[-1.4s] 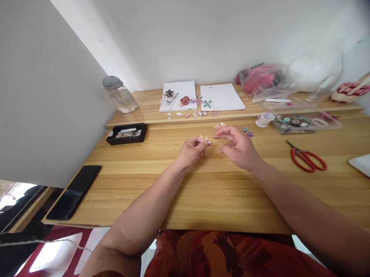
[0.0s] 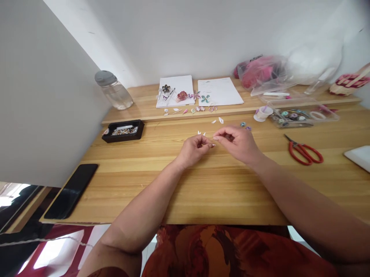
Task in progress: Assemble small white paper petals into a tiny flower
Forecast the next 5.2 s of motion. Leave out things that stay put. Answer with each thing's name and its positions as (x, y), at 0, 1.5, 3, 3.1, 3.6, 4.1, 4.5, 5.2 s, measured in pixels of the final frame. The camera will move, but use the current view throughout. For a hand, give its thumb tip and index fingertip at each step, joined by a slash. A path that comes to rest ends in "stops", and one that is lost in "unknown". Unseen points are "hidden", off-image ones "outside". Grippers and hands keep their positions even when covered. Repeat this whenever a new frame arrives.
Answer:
tiny petal flower on a wire stem: (212, 144) (205, 137) (211, 141) (209, 139) (208, 139) (211, 140) (206, 139) (208, 138)
left hand: (213, 145)/(210, 146) (207, 136)/(203, 139) (213, 140)/(209, 142) (211, 137)/(206, 140) (208, 139)/(205, 141) (213, 139)/(208, 142) (206, 138)/(204, 140) (210, 136)/(205, 140)
right hand: (216, 136)/(215, 138) (211, 143)/(212, 145) (213, 136)/(214, 138) (212, 137)/(214, 140) (212, 140)/(212, 142) (211, 138)/(213, 141) (210, 144)/(210, 147) (211, 139)/(214, 142)

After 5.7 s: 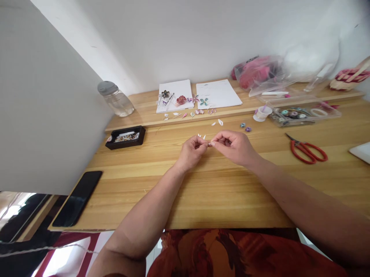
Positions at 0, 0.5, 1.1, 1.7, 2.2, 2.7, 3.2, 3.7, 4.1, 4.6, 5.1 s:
tiny petal flower on a wire stem: (209, 145) (208, 141) (210, 144) (208, 140) (207, 143) (216, 147) (212, 142) (206, 141) (215, 147) (205, 138) (209, 146)
left hand: (211, 143)/(207, 146) (210, 139)/(206, 143) (212, 143)/(207, 145) (209, 138)/(204, 143) (207, 142)/(205, 143) (217, 148)/(212, 150) (214, 142)/(209, 145) (207, 141)/(205, 142) (216, 147)/(213, 148) (207, 136)/(203, 140) (210, 146)/(209, 147)
right hand: (213, 143)/(213, 145) (210, 142)/(213, 145) (214, 142)/(214, 144) (208, 146)/(211, 147) (209, 152)/(208, 154) (214, 144)/(219, 146) (211, 143)/(216, 144) (209, 152)/(211, 156) (214, 138)/(219, 144) (206, 146)/(210, 150) (212, 150)/(212, 152)

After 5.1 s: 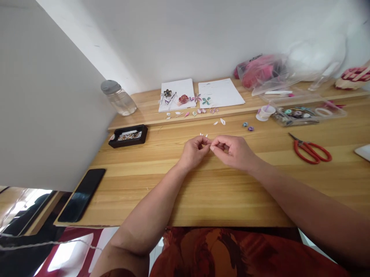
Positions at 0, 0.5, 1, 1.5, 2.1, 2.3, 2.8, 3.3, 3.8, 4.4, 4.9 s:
tiny petal flower on a wire stem: (211, 145) (217, 145) (207, 138) (216, 146) (209, 139) (209, 141) (216, 150) (218, 146) (211, 142) (206, 137) (207, 141)
left hand: (213, 145)/(211, 146) (218, 144)/(214, 146) (207, 137)/(204, 139) (217, 145)/(213, 146) (210, 137)/(206, 141) (210, 140)/(206, 141) (217, 151)/(214, 151) (219, 146)/(216, 148) (214, 140)/(210, 143) (208, 136)/(201, 139) (209, 139)/(203, 141)
right hand: (214, 149)/(215, 151) (214, 141)/(218, 143) (209, 149)/(210, 152) (217, 137)/(220, 141) (208, 149)/(211, 153) (210, 151)/(212, 156) (216, 148)/(220, 152) (214, 141)/(217, 143) (208, 143)/(215, 146) (210, 146)/(210, 147) (215, 145)/(212, 147)

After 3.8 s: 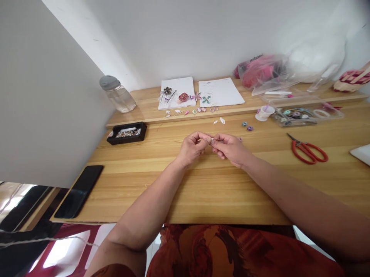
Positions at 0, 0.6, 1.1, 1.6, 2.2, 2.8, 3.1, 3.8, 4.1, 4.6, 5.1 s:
left hand: (214, 138)/(209, 141) (207, 134)/(200, 137) (208, 137)/(202, 139) (214, 144)/(209, 144) (214, 139)/(209, 142) (217, 143)/(213, 145) (209, 135)/(205, 139) (212, 137)/(207, 140) (210, 140)/(206, 142) (213, 137)/(207, 140) (215, 144)/(210, 145)
right hand: (208, 141)/(214, 145) (209, 145)/(209, 146) (214, 144)/(211, 146) (217, 138)/(215, 141) (211, 141)/(214, 143) (216, 136)/(217, 138) (209, 143)/(215, 147) (211, 140)/(216, 144) (214, 142)/(214, 145) (213, 138)/(216, 142) (216, 138)/(217, 140)

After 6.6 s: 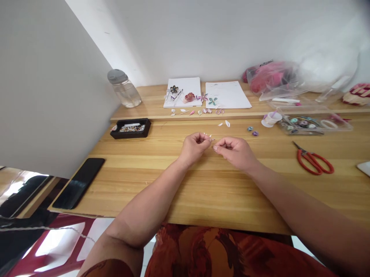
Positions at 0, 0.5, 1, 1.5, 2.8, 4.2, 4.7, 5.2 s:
tiny petal flower on a wire stem: (212, 140) (218, 146) (212, 143) (214, 142) (212, 141) (218, 144) (213, 142) (217, 143)
left hand: (214, 139)/(209, 142) (219, 145)/(215, 148) (214, 142)/(210, 144) (217, 141)/(213, 144) (216, 139)/(211, 142) (220, 145)/(215, 147) (215, 142)/(210, 144) (220, 143)/(215, 146)
right hand: (213, 147)/(216, 151) (220, 140)/(220, 143) (217, 145)/(218, 148) (216, 143)/(219, 146) (214, 146)/(217, 149) (218, 141)/(220, 143) (218, 144)/(219, 146) (217, 141)/(219, 144)

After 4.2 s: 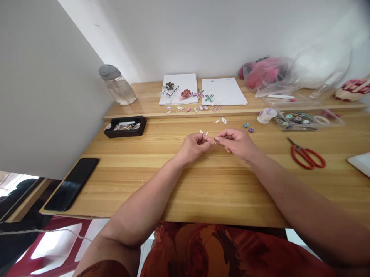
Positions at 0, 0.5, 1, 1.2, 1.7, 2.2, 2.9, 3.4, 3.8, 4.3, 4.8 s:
tiny petal flower on a wire stem: (214, 142) (209, 139) (214, 141) (209, 138) (209, 138) (211, 140) (214, 142) (208, 137) (216, 142) (208, 136) (216, 141)
left hand: (217, 142)/(212, 144) (212, 139)/(207, 141) (216, 140)/(211, 143) (213, 136)/(207, 139) (212, 137)/(207, 140) (213, 140)/(209, 143) (215, 143)/(211, 144) (209, 137)/(205, 139) (216, 144)/(211, 146) (208, 137)/(205, 138) (217, 141)/(212, 144)
right hand: (214, 138)/(216, 141) (215, 141)/(216, 144) (214, 138)/(216, 141) (211, 142)/(214, 145) (217, 140)/(215, 142) (217, 140)/(215, 142) (216, 139)/(216, 141) (210, 145)/(211, 148) (216, 140)/(217, 141) (211, 146)/(213, 149) (215, 141)/(217, 143)

